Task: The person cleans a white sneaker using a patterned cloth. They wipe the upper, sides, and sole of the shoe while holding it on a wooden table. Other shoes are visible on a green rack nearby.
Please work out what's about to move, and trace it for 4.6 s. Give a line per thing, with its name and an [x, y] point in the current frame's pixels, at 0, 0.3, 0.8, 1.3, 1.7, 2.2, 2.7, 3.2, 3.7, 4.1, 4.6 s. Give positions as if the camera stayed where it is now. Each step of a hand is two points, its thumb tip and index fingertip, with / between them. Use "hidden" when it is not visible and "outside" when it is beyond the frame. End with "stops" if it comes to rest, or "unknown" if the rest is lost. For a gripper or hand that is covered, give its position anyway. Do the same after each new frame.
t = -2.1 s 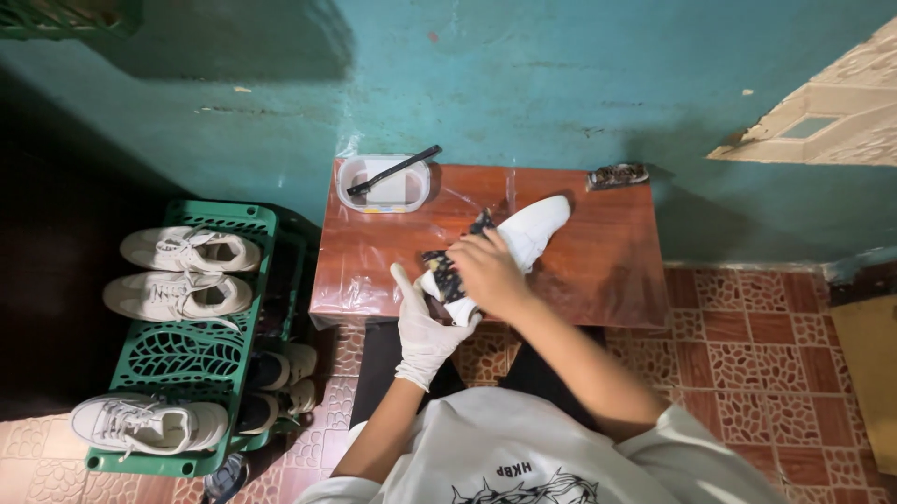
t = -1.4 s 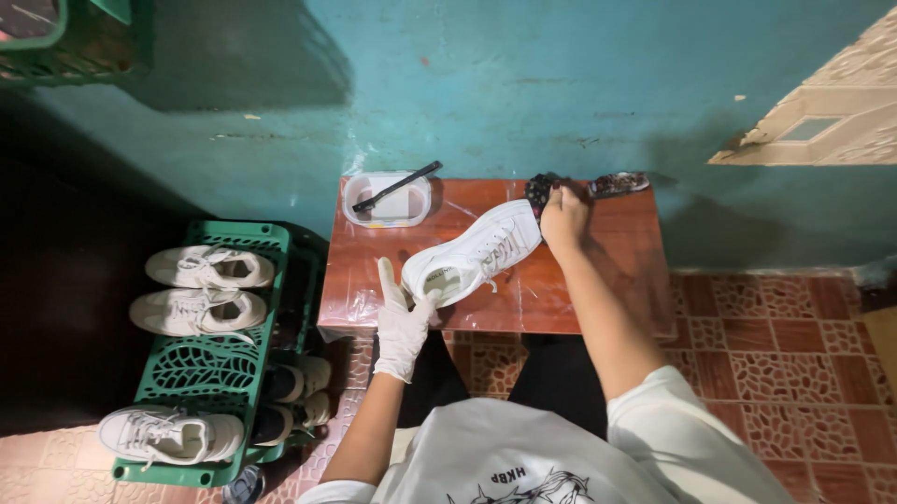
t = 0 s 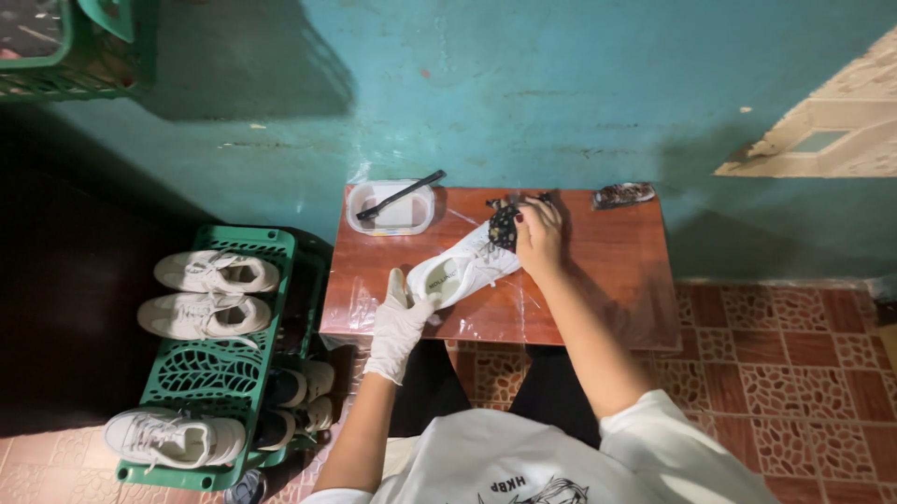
dark patterned cloth: [509, 223] [524, 204] [478, 242] [507, 217] [453, 262] [466, 243] [530, 218] [510, 224] [561, 211] [570, 214] [540, 223]
right hand: [516, 213]/[516, 208] [542, 198]/[538, 199] [479, 233]/[479, 234] [526, 206]/[515, 205] [452, 236]/[464, 256] [444, 264]/[449, 261] [552, 183]/[539, 194] [483, 216]/[487, 236] [547, 211]/[544, 208] [597, 179]/[585, 189] [551, 212]/[541, 216]

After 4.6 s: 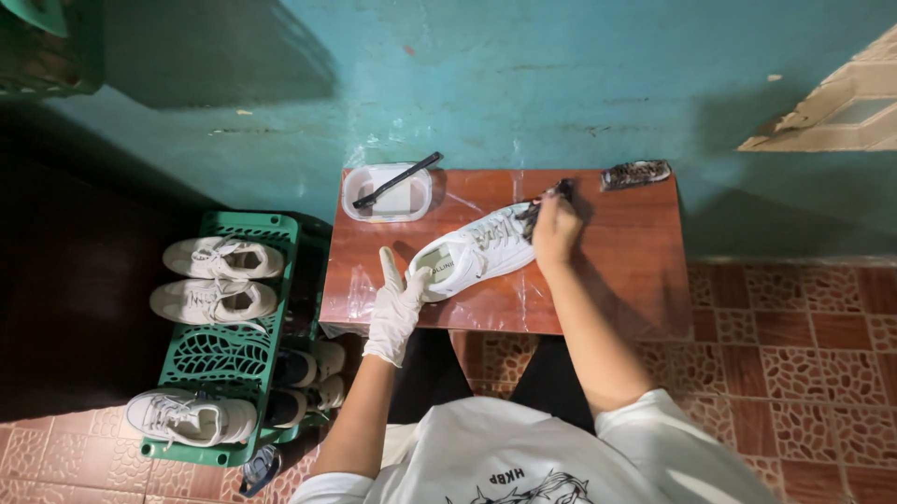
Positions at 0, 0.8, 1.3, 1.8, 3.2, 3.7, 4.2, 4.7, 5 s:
dark patterned cloth: [545, 206] [533, 206] [474, 220] [444, 219] [426, 261] [523, 203] [444, 252] [530, 208] [570, 190]
left hand: [428, 272]/[380, 250] [437, 271]/[386, 251] [442, 277]/[387, 251] [444, 280]/[388, 250] [459, 303]/[428, 253] [452, 304]/[416, 244] [453, 304]/[417, 243] [453, 304]/[416, 242] [453, 304]/[403, 241]
right hand: [557, 194]/[547, 198] [500, 214]/[496, 218] [429, 228]/[449, 243] [423, 224]/[440, 235] [400, 291]/[430, 279] [528, 208]/[526, 215] [443, 257]/[458, 273] [517, 206]/[523, 202] [570, 189]/[564, 181]

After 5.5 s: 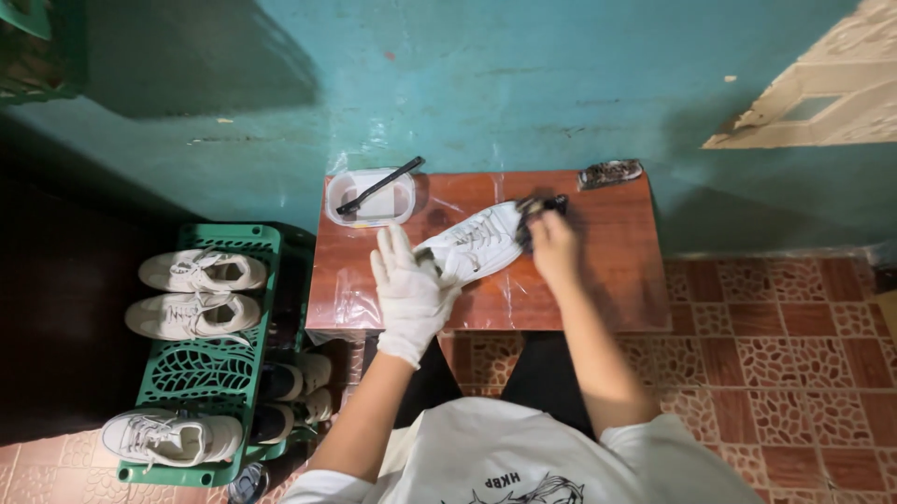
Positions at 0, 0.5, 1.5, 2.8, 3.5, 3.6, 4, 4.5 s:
white sneaker: [471, 246] [479, 246] [290, 254] [296, 260] [481, 264] [484, 268] stops
dark patterned cloth: [538, 214] [590, 213] [509, 204] [466, 280] [556, 284] [599, 247] [532, 216] [537, 215]
left hand: [461, 293]/[427, 260] [463, 273]/[452, 273] [273, 300]/[256, 296] [265, 316]/[252, 295] [450, 261]/[446, 263] stops
right hand: [541, 219]/[540, 217] [555, 219]/[563, 205] [469, 230]/[474, 212] [467, 310]/[450, 294] [560, 301]/[556, 292] [604, 255]/[602, 247] [510, 244]/[508, 228] [536, 225]/[535, 213]

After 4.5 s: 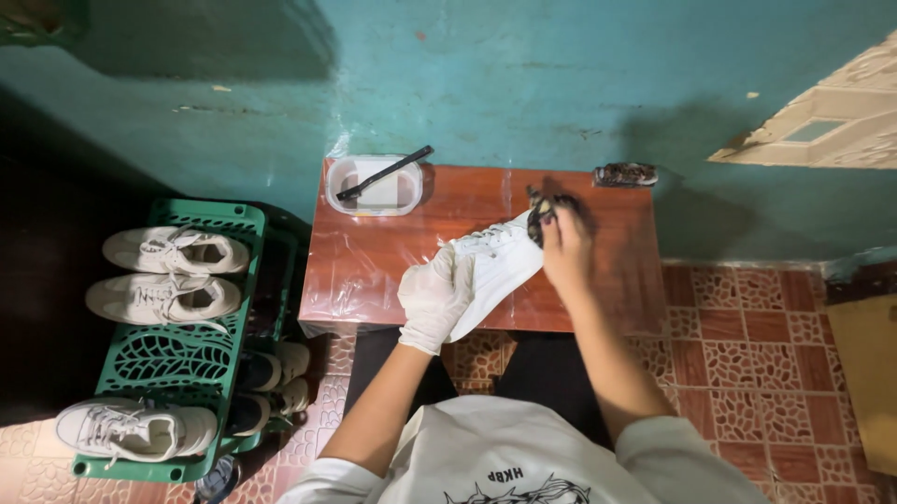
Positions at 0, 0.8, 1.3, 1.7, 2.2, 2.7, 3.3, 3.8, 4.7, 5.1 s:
white sneaker: [492, 269] [484, 264] [496, 272] [497, 277] [491, 275] [492, 267] [496, 262] [496, 260] [482, 253] [501, 236]
dark patterned cloth: [548, 214] [523, 254] [526, 208] [547, 225] [542, 232] [539, 255] [494, 304] [506, 290] [484, 307] [525, 262]
left hand: [466, 260]/[454, 262] [465, 260]/[454, 260] [468, 265]/[456, 268] [476, 272]/[466, 276] [469, 269]/[458, 264] [465, 265]/[453, 258] [462, 263]/[452, 257] [466, 263]/[457, 258] [459, 251]/[458, 246] [514, 261]/[504, 234]
right hand: [546, 224]/[546, 212] [504, 282]/[498, 269] [524, 205]/[528, 208] [533, 239]/[535, 227] [521, 253]/[518, 241] [517, 280]/[516, 259] [497, 317]/[491, 301] [516, 297]/[508, 289] [480, 336]/[468, 322] [531, 255]/[530, 244]

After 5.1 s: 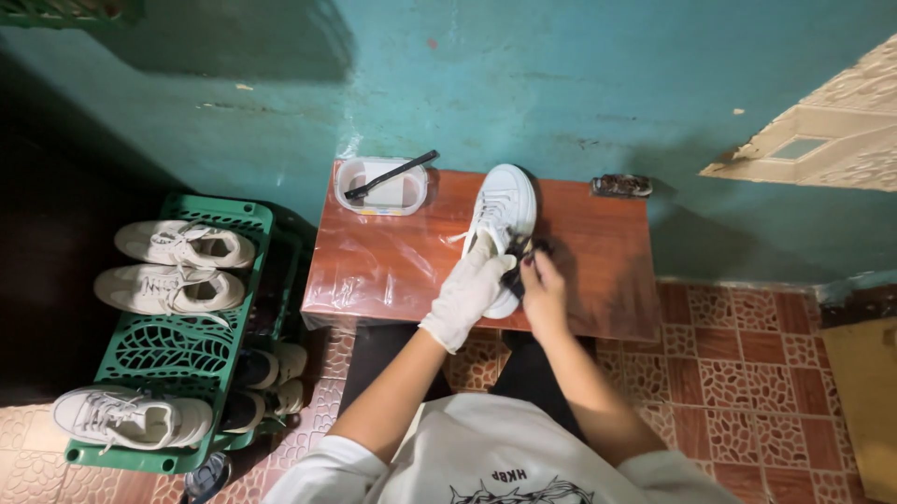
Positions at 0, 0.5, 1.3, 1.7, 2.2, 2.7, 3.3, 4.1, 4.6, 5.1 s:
white sneaker: [500, 231] [503, 246] [499, 242] [502, 239] [499, 242] [502, 240] [505, 242] [512, 247] stops
dark patterned cloth: [523, 262] [609, 244] [487, 244] [524, 288] [509, 228] [573, 244] [545, 211] [562, 207] [521, 220] [534, 202]
left hand: [512, 255]/[503, 230] [501, 303]/[457, 229] [513, 299]/[474, 243] [512, 314]/[469, 248] [510, 319]/[477, 250] [506, 314]/[480, 266] [511, 308]/[487, 251] [520, 306]/[498, 255] [519, 315]/[490, 257] [518, 316]/[484, 253]
right hand: [529, 255]/[527, 245] [614, 235]/[612, 229] [490, 270]/[485, 255] [540, 291]/[531, 281] [512, 235]/[509, 223] [609, 240]/[606, 220] [536, 224]/[535, 212] [563, 221]/[564, 203] [531, 211]/[527, 212] [521, 197]/[519, 193]

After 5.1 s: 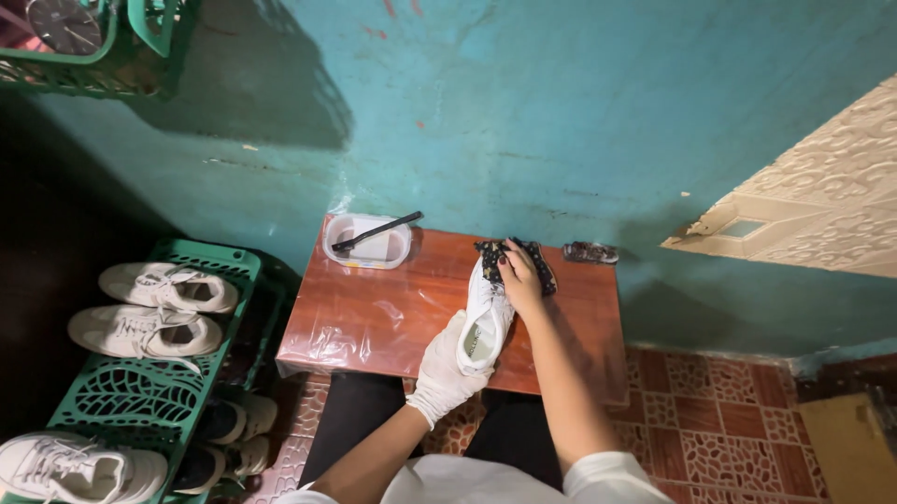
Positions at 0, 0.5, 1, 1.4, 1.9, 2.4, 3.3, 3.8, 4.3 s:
white sneaker: [488, 307] [490, 305] [491, 297] [490, 306] [487, 306] [486, 305] [486, 307] [495, 302] [489, 284]
dark patterned cloth: [513, 262] [522, 304] [487, 317] [538, 291] [539, 280] [481, 285] [514, 254] [509, 302] [484, 324]
left hand: [494, 372]/[463, 308] [492, 369]/[464, 310] [496, 356]/[483, 321] [492, 371]/[463, 311] [492, 369]/[463, 311] [488, 374]/[475, 324] [495, 370]/[465, 307] [498, 371]/[472, 313] [480, 334]/[457, 301]
right hand: [500, 256]/[499, 253] [535, 299]/[536, 292] [478, 331]/[475, 313] [535, 298]/[534, 277] [538, 293]/[541, 274] [466, 278]/[473, 299] [515, 257]/[507, 262] [500, 303]/[494, 293] [482, 326]/[475, 307]

